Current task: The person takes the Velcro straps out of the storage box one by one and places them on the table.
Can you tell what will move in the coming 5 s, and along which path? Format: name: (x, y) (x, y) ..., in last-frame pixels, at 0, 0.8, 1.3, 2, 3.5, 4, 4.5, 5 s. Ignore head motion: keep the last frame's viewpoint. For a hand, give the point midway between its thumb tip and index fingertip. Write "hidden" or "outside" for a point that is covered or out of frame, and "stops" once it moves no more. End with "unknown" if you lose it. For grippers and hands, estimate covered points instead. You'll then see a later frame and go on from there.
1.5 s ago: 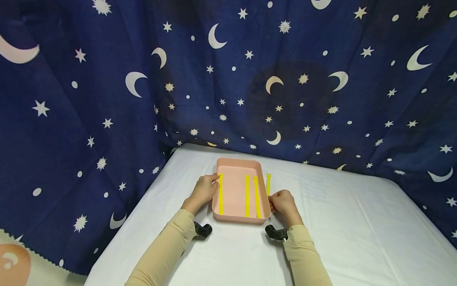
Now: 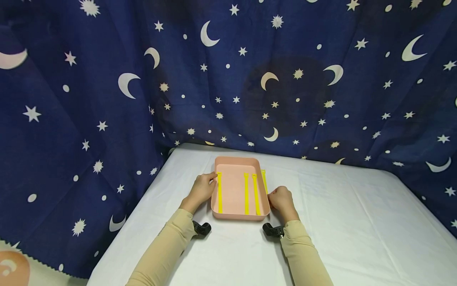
right hand: (278, 200) (275, 199) (279, 189) (273, 183) (229, 203) (226, 207) (230, 208) (230, 209)

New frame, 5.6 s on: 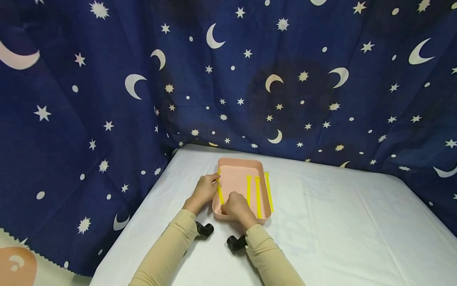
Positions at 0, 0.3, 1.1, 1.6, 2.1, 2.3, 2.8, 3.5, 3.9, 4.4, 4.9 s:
yellow Velcro strap: (220, 191) (221, 190) (229, 189) (235, 180) (244, 176) (248, 175) (259, 177) (274, 181) (276, 185) (276, 190) (275, 192)
right hand: (235, 211) (237, 209) (240, 200) (244, 193) (253, 188) (257, 187) (269, 187) (283, 190) (285, 196) (286, 200) (286, 204)

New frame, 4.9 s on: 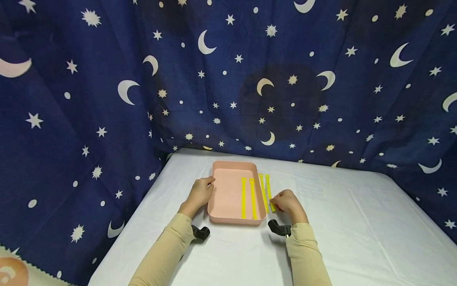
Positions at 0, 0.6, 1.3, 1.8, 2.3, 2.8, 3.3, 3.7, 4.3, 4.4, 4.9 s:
right hand: (280, 204) (281, 206) (281, 207) (281, 207) (281, 208) (281, 207) (281, 200) (281, 193) (275, 187) (274, 187) (266, 188)

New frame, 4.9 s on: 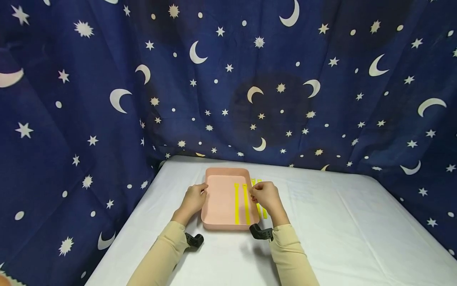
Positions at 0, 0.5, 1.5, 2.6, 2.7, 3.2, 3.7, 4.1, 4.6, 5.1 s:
yellow Velcro strap: (237, 203) (237, 203) (236, 203) (233, 202) (232, 202) (231, 202) (231, 202) (233, 203) (236, 199) (245, 191)
right hand: (258, 192) (247, 200) (245, 210) (248, 210) (248, 211) (247, 212) (247, 212) (246, 208) (245, 203) (255, 198)

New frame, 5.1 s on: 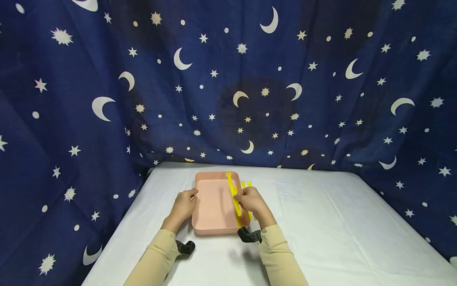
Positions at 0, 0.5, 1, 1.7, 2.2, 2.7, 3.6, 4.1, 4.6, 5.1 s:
yellow Velcro strap: (234, 194) (246, 192) (261, 198) (264, 200) (265, 199) (262, 202) stops
right hand: (244, 200) (250, 198) (260, 197) (264, 202) (267, 204) (267, 207) (268, 208) (269, 209) stops

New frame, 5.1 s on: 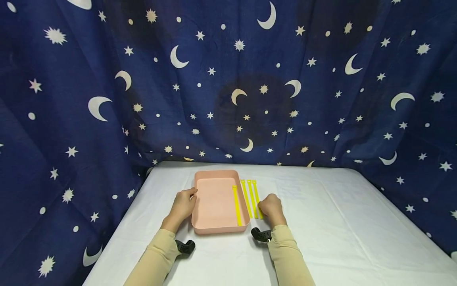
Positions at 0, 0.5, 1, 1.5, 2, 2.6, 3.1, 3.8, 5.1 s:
right hand: (270, 209) (269, 207) (268, 198) (268, 188) (263, 184) (249, 190) (243, 202) (242, 205) (240, 209)

